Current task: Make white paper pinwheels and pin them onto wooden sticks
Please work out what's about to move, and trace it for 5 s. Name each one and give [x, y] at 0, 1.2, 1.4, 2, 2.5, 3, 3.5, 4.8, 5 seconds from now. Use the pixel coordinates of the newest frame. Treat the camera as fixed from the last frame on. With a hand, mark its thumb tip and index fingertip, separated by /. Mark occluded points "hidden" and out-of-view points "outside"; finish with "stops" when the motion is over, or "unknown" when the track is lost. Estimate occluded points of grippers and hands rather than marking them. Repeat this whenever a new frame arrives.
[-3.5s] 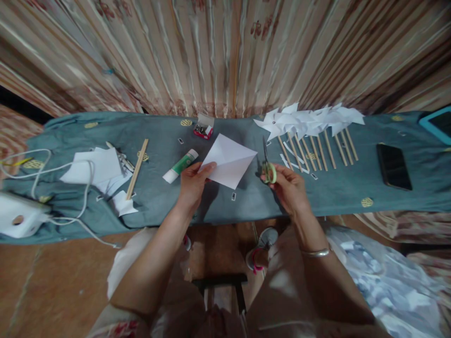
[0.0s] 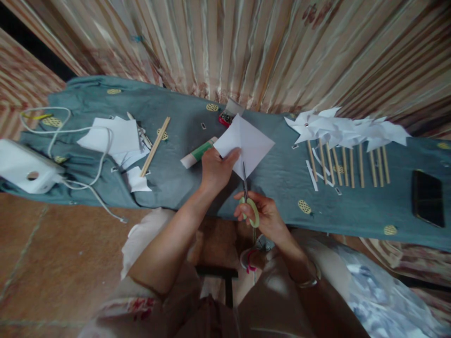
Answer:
creased white paper square: [242, 146] [246, 151] [248, 153] [248, 153] [247, 152] [247, 152] [248, 152] [267, 183] [267, 184]
scissors with pale green handles: [247, 195] [250, 193] [251, 193] [251, 192] [251, 192] [250, 192] [250, 191] [304, 170] [304, 170]
left hand: [240, 150]/[233, 159] [242, 156]/[239, 159] [243, 157]/[239, 162] [243, 157]/[239, 163] [242, 156]/[238, 162] [242, 156]/[239, 160] [243, 155]/[240, 159] [262, 185]/[257, 184] [263, 187]/[257, 186]
right hand: [238, 205]/[237, 201] [240, 202]/[240, 199] [241, 202]/[240, 198] [242, 201]/[241, 198] [242, 200]/[241, 199] [239, 200]/[240, 199] [237, 200]/[240, 199] [285, 174]/[287, 168] [282, 178]/[287, 170]

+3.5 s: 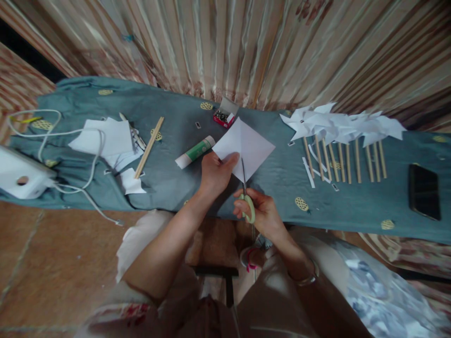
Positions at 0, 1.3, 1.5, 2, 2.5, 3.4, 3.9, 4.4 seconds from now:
creased white paper square: [242, 150] [263, 182] [263, 182] [275, 174] [276, 160] [237, 139] stops
scissors with pale green handles: [245, 191] [299, 167] [300, 167] [317, 165] [315, 168] [272, 178] [247, 191] [247, 190]
left hand: [237, 154]/[235, 158] [257, 184]/[253, 182] [258, 186]/[253, 185] [252, 180]/[245, 186] [266, 184]/[261, 173] [226, 138]/[227, 142] [220, 139]/[227, 142] [223, 142]/[229, 147]
right hand: [232, 200]/[236, 199] [280, 172]/[283, 166] [277, 176]/[283, 168] [292, 170]/[299, 164] [293, 164]/[300, 164] [269, 177]/[255, 177] [239, 200]/[237, 196] [238, 200]/[237, 197]

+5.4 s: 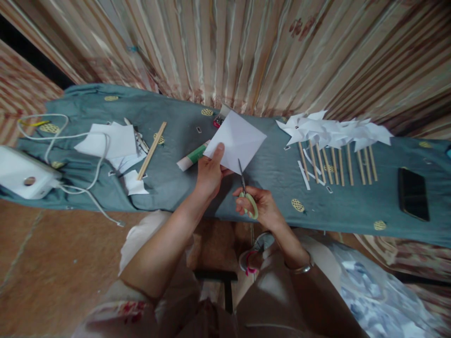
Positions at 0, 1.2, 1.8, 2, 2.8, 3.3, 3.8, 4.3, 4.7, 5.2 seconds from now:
creased white paper square: [235, 142] [241, 149] [241, 149] [241, 149] [241, 150] [229, 144] [245, 178] [254, 169] [251, 165] [232, 148]
scissors with pale green handles: [245, 189] [246, 187] [246, 188] [246, 188] [246, 188] [255, 200] [295, 175] [289, 173] [287, 174] [254, 201]
left hand: [222, 147]/[228, 150] [227, 150]/[230, 157] [228, 150]/[231, 157] [227, 150]/[231, 157] [230, 148]/[230, 158] [218, 144]/[219, 146] [240, 171]/[233, 178] [238, 166]/[246, 169] [254, 179]/[247, 176] [235, 161]/[226, 164]
right hand: [232, 202]/[236, 198] [232, 200]/[237, 196] [232, 199]/[238, 198] [232, 198]/[237, 198] [232, 198]/[237, 199] [247, 208]/[247, 208] [275, 179]/[275, 174] [266, 176]/[274, 171] [263, 175]/[270, 174] [248, 208]/[241, 201]

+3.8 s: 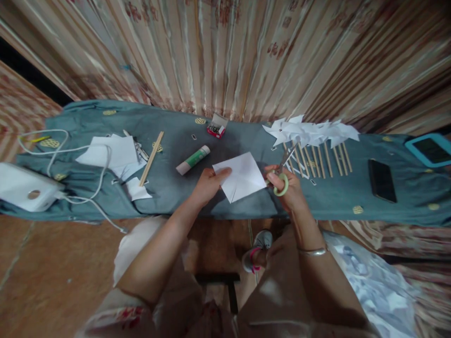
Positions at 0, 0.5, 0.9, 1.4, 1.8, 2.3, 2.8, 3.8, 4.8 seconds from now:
creased white paper square: [240, 177] [247, 168] [244, 165] [227, 151] [232, 153] [233, 155] stops
scissors with pale green handles: [281, 171] [277, 169] [275, 171] [249, 196] stops
left hand: [235, 171]/[230, 178] [233, 165]/[240, 169] [248, 177]/[241, 175] [230, 162]/[223, 166] [233, 163]/[227, 166] [232, 164]/[229, 167] [232, 163]/[228, 168] [234, 165]/[230, 167] [235, 166]/[231, 168]
right hand: [265, 175]/[265, 172] [257, 174]/[264, 170] [255, 173]/[261, 172] [244, 201]/[238, 198] [242, 204]/[238, 204] [242, 203]/[239, 205] stops

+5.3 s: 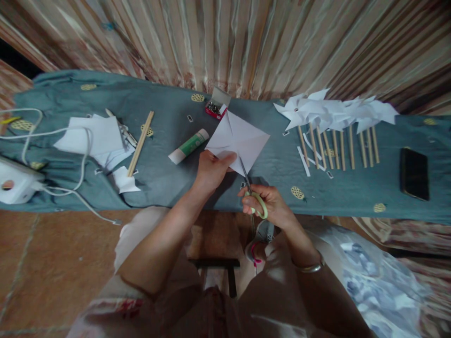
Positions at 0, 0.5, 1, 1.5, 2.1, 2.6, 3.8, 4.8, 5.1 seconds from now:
creased white paper square: [237, 143] [238, 144] [240, 146] [242, 148] [242, 149] [242, 149] [237, 144] [261, 174] [262, 177]
scissors with pale green handles: [249, 188] [250, 187] [250, 188] [251, 187] [251, 186] [251, 186] [257, 193] [311, 162] [302, 160]
left hand: [237, 155]/[231, 158] [239, 157]/[231, 162] [239, 158]/[231, 166] [240, 160]/[233, 167] [240, 160]/[232, 170] [241, 160]/[234, 169] [238, 156]/[231, 158] [255, 179]/[254, 177] [259, 182]/[256, 181]
right hand: [239, 200]/[241, 201] [241, 198]/[242, 202] [242, 196]/[243, 202] [242, 195]/[242, 201] [241, 195]/[243, 201] [241, 195]/[243, 202] [249, 205]/[247, 205] [287, 165]/[286, 158] [276, 167]/[281, 161]

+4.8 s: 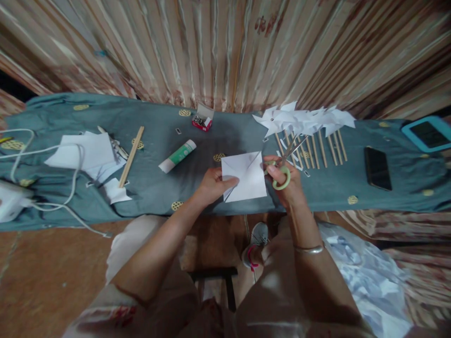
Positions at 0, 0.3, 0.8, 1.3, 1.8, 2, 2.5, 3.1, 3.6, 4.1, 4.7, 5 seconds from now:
creased white paper square: [244, 177] [245, 179] [252, 170] [262, 161] [243, 161] [233, 155] [217, 144] [220, 146] stops
scissors with pale green handles: [283, 163] [276, 162] [285, 157] [295, 156] [275, 157] [266, 158] [245, 186] [241, 188] stops
left hand: [239, 182]/[239, 180] [242, 184]/[241, 183] [238, 181]/[235, 187] [237, 175]/[235, 181] [241, 167]/[239, 173] [226, 154]/[228, 155] [205, 143]/[214, 143] [208, 147]/[218, 146] stops
right hand: [264, 167]/[265, 161] [255, 169]/[261, 165] [263, 162]/[272, 159] [274, 158]/[283, 157] [256, 158]/[263, 159] [249, 158]/[254, 163] [241, 190]/[236, 194] [237, 195]/[233, 200] [233, 198]/[234, 201] stops

